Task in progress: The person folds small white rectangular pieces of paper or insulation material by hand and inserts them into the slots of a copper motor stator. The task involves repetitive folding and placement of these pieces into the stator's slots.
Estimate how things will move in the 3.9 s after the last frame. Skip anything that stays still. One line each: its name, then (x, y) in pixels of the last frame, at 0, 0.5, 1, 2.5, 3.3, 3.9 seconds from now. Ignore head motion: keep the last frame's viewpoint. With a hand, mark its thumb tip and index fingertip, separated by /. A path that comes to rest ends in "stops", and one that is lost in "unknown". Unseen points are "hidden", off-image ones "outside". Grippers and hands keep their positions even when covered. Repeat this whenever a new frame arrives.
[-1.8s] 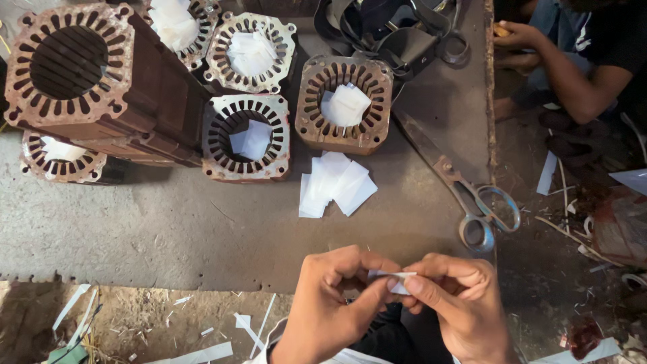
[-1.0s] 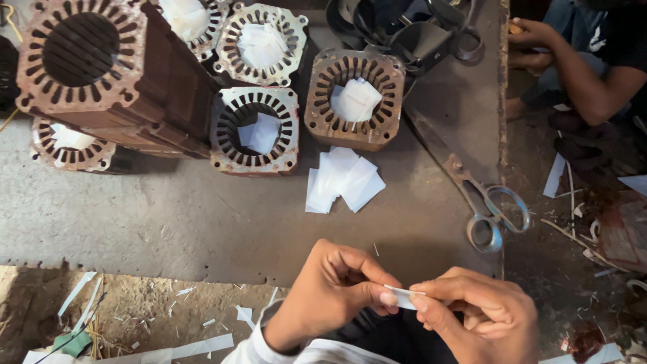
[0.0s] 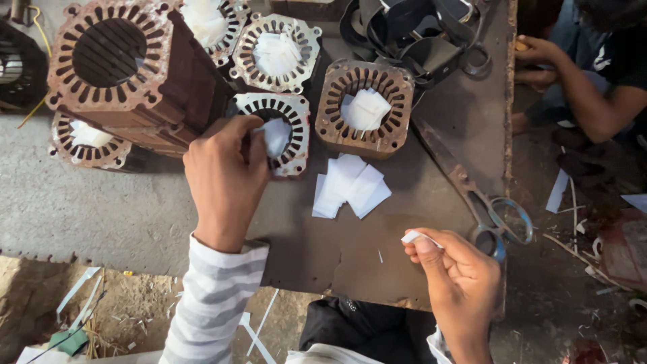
folded white insulation strip: (421, 239) (423, 245) (395, 320) (401, 273) (412, 290) (413, 305)
white insulation paper piece: hidden (365, 184) (358, 297) (398, 272) (407, 288) (408, 305)
left hand: (257, 133)/(259, 120) (390, 267)/(371, 212) (331, 318)/(344, 297) (396, 274)/(403, 260) (402, 288)/(406, 282) (393, 303)/(412, 291)
right hand: (419, 238)/(410, 231) (429, 245)/(423, 231) (409, 312)/(409, 312) (412, 278)/(405, 261) (426, 295)/(415, 288) (429, 303)/(424, 302)

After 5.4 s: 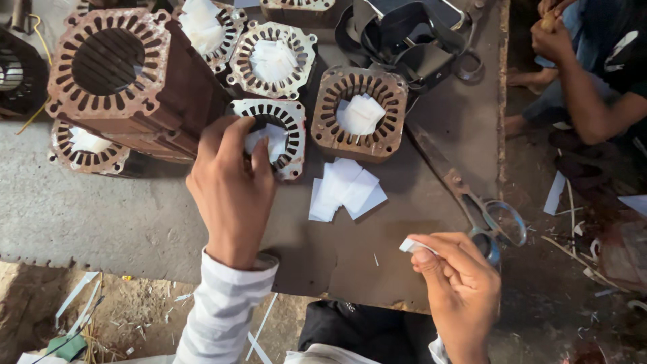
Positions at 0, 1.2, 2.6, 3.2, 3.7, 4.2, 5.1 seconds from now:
folded white insulation strip: (418, 246) (401, 277) (411, 287) (413, 304) (399, 294) (420, 253) (425, 263)
white insulation paper piece: (370, 200) (389, 275) (405, 285) (409, 304) (396, 293) (300, 169) hidden
left hand: (260, 139)/(251, 119) (393, 304)/(384, 249) (403, 287)/(406, 279) (392, 306)/(408, 296) (386, 281)/(386, 285) (272, 180)/(276, 171) (353, 315)/(357, 277)
right hand: (418, 251)/(416, 236) (411, 277)/(412, 256) (424, 289)/(415, 284) (430, 302)/(422, 299) (399, 315)/(403, 291) (424, 254)/(422, 244) (435, 264)/(431, 245)

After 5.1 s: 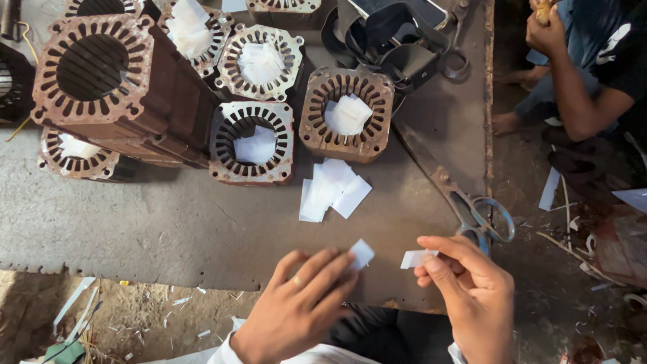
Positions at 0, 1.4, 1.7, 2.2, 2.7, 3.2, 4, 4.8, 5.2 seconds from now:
folded white insulation strip: (418, 259) (400, 268) (401, 273) (409, 286) (414, 300) (407, 303) (416, 250) (416, 255) (384, 299)
white insulation paper piece: (359, 255) (397, 267) (399, 272) (403, 284) (409, 300) (403, 302) (263, 144) hidden hidden
white insulation paper piece: hidden hidden hidden hidden hidden hidden hidden (355, 267) (373, 285)
left hand: (347, 313)/(350, 275) (396, 271)/(403, 258) (395, 273)/(399, 262) (405, 285)/(406, 281) (395, 298)/(414, 287) (395, 299)/(398, 296) (250, 148)/(252, 136) (332, 305)/(347, 273) (344, 313)/(358, 292)
right hand: (428, 260)/(424, 241) (414, 274)/(408, 258) (432, 277)/(411, 268) (419, 289)/(414, 284) (430, 297)/(423, 297) (421, 303)/(416, 293) (415, 250)/(410, 241) (425, 258)/(420, 241) (393, 293)/(392, 296)

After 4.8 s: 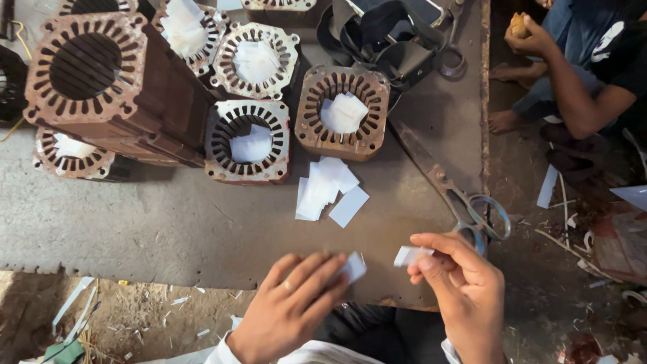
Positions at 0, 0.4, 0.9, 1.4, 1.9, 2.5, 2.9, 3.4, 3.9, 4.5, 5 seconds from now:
folded white insulation strip: (412, 256) (381, 300) (392, 264) (391, 265) (391, 265) (400, 283) (408, 292) (406, 302) (404, 308) (395, 276) (411, 245)
white insulation paper piece: (352, 268) (370, 286) (387, 263) (389, 265) (389, 265) (396, 282) (402, 290) (401, 302) (401, 307) (381, 275) (259, 144)
left hand: (329, 306)/(344, 275) (340, 315)/(354, 293) (385, 272)/(387, 251) (383, 268)/(385, 255) (384, 266)/(387, 255) (392, 284)/(392, 274) (395, 292)/(398, 284) (385, 299)/(403, 290) (388, 308)/(397, 299) (371, 282)/(375, 264) (239, 135)/(242, 127)
right hand: (422, 259)/(417, 241) (390, 294)/(389, 297) (402, 267)/(400, 249) (403, 270)/(398, 256) (409, 270)/(399, 255) (416, 289)/(406, 278) (418, 291)/(412, 289) (422, 299)/(417, 301) (421, 311)/(417, 303) (397, 273)/(399, 271) (412, 246)/(411, 238)

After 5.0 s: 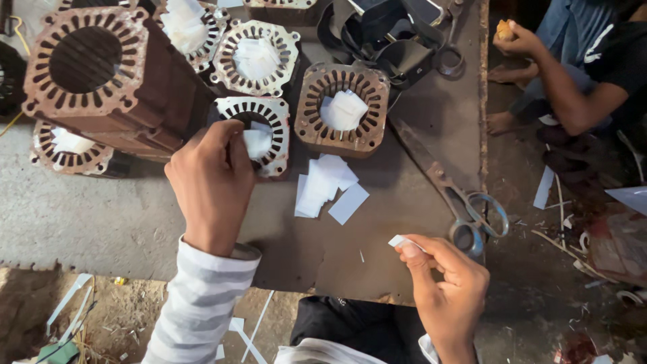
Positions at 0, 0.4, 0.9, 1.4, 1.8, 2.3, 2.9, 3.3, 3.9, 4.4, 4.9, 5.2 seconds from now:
folded white insulation strip: (405, 243) (409, 244) (386, 297) (392, 276) (388, 275) (388, 276) (402, 290) (406, 293) (402, 309) (389, 266) (386, 250) (405, 243)
white insulation paper piece: (348, 204) (348, 204) (338, 298) (381, 277) (384, 274) (385, 276) (396, 289) (401, 294) (396, 309) (382, 267) (367, 252) (255, 136)
left hand: (237, 133)/(239, 125) (353, 245)/(344, 198) (316, 320)/(325, 301) (393, 292)/(391, 256) (385, 279)/(388, 262) (381, 277)/(385, 266) (392, 288)/(396, 284) (386, 294)/(403, 280) (392, 308)/(388, 305) (379, 272)/(385, 253) (352, 252)/(352, 235) (247, 137)/(242, 124)
right hand: (406, 244)/(405, 235) (411, 248)/(414, 231) (393, 294)/(391, 292) (402, 278)/(398, 260) (401, 279)/(394, 264) (406, 281)/(395, 265) (413, 293)/(406, 286) (423, 291)/(416, 289) (415, 311)/(412, 301) (405, 266)/(402, 257) (398, 253)/(400, 245) (412, 250)/(417, 233)

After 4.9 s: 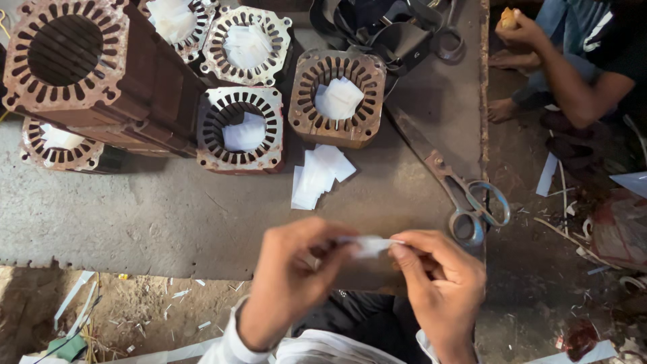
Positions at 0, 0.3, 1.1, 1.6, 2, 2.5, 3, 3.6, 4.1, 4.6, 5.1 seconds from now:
folded white insulation strip: (386, 244) (405, 237) (416, 243) (399, 271) (395, 282) (394, 275) (396, 257) (397, 260) (396, 260) (395, 261) (409, 279)
white insulation paper piece: (366, 246) (249, 127) hidden hidden hidden hidden hidden hidden hidden hidden hidden
white insulation paper piece: hidden hidden (351, 223) (348, 249) (345, 270) (397, 254) (396, 254) (397, 258) (396, 259) (395, 261) (404, 278)
left hand: (351, 247)/(351, 229) (240, 128)/(234, 114) (370, 294)/(355, 243) (362, 310)/(356, 259) (335, 313)/(346, 290) (389, 295)/(389, 273) (388, 264)/(392, 245) (394, 262)/(399, 247) (393, 262)/(396, 251) (392, 260)/(394, 250) (403, 280)/(404, 273)
right hand: (398, 247)/(400, 238) (412, 243)/(418, 226) (426, 249)/(427, 231) (410, 267)/(404, 261) (404, 277)/(400, 273) (406, 265)/(400, 259) (408, 261)/(406, 242) (411, 264)/(406, 247) (411, 265)/(406, 247) (418, 267)/(405, 252) (427, 287)/(414, 278)

